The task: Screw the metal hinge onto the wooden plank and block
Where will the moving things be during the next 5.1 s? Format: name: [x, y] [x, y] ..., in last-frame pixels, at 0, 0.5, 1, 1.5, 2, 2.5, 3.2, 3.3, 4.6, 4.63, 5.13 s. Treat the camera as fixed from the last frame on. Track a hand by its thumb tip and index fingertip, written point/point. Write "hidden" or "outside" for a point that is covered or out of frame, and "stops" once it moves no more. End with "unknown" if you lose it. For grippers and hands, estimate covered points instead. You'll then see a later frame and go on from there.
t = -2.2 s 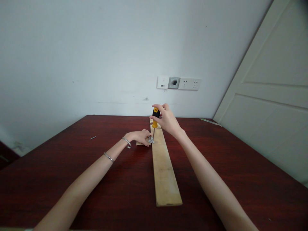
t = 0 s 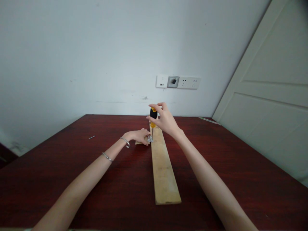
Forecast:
yellow and black screwdriver: [153, 123] [153, 122] [153, 122] [154, 122] [153, 122] [154, 123] [153, 122] [153, 123] [165, 126] stops
left hand: [148, 146]/[150, 139] [147, 146]/[151, 138] [147, 146]/[150, 139] [147, 146]/[149, 140] [147, 146]/[149, 140] [148, 146]/[149, 140] [147, 147]/[149, 140] [147, 147]/[149, 140] [150, 143]/[152, 140] stops
right hand: [150, 117]/[149, 106] [150, 117]/[150, 106] [152, 116]/[150, 105] [151, 116]/[150, 105] [150, 115]/[149, 106] [151, 116]/[150, 108] [151, 116]/[150, 105] [151, 116]/[150, 105] [164, 115]/[162, 114] stops

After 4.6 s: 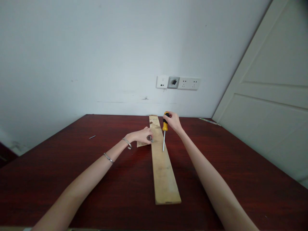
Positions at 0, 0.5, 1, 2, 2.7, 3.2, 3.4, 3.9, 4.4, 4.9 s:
metal screw: hidden hidden hidden hidden [153, 140] [152, 139] [147, 132] [129, 134] [113, 136] [98, 138]
left hand: [150, 143]/[152, 141] [152, 141]/[152, 142] [152, 141]/[152, 142] [151, 140]/[152, 141] [151, 139]/[152, 139] [151, 138]/[152, 138] [145, 132]/[146, 132] [99, 134]/[100, 134] unknown

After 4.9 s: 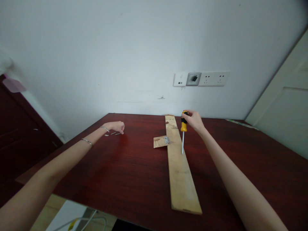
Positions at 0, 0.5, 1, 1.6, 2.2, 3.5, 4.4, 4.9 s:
yellow and black screwdriver: [184, 127] [181, 120] [180, 120] [182, 114] [182, 109] [175, 113] [174, 114] [173, 116]
small wooden block with metal hinge: [161, 142] [161, 142] [161, 141] [162, 136] [165, 138] stops
left hand: [123, 134]/[122, 133] [159, 151]/[161, 135] [161, 149]/[162, 138] [163, 144]/[163, 135] [166, 147]/[169, 136] [167, 148]/[169, 138] stops
right hand: [182, 115]/[181, 114] [180, 112]/[181, 102] [177, 113]/[178, 103] [181, 111]/[188, 95] [180, 105]/[189, 89] [172, 110]/[178, 94] [171, 111]/[177, 95] [170, 113]/[174, 97]

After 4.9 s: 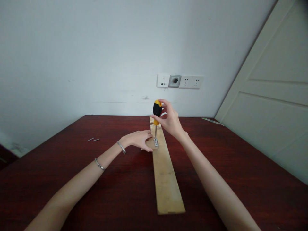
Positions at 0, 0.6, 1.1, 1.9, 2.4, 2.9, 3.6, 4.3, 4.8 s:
right hand: [154, 116]/[157, 100] [158, 113]/[159, 98] [157, 113]/[158, 100] [156, 114]/[156, 103] [157, 113]/[157, 100] [159, 113]/[156, 101] [158, 113]/[158, 102] [153, 117]/[154, 101] [156, 114]/[155, 100]

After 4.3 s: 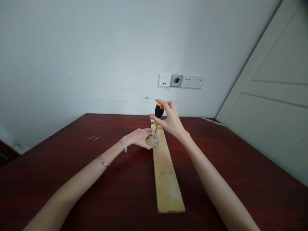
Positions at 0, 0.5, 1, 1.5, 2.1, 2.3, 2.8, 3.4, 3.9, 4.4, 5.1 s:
yellow and black screwdriver: [158, 119] [160, 119] [159, 119] [159, 118] [165, 112] [169, 115] [164, 136] [164, 139] stops
right hand: [154, 117]/[156, 101] [157, 114]/[157, 99] [158, 113]/[157, 100] [159, 112]/[158, 100] [166, 107]/[173, 91] [168, 106]/[175, 93] [160, 129]/[160, 126] [158, 132]/[160, 130] [158, 130]/[160, 129] [161, 121]/[161, 119] [158, 135]/[151, 129]

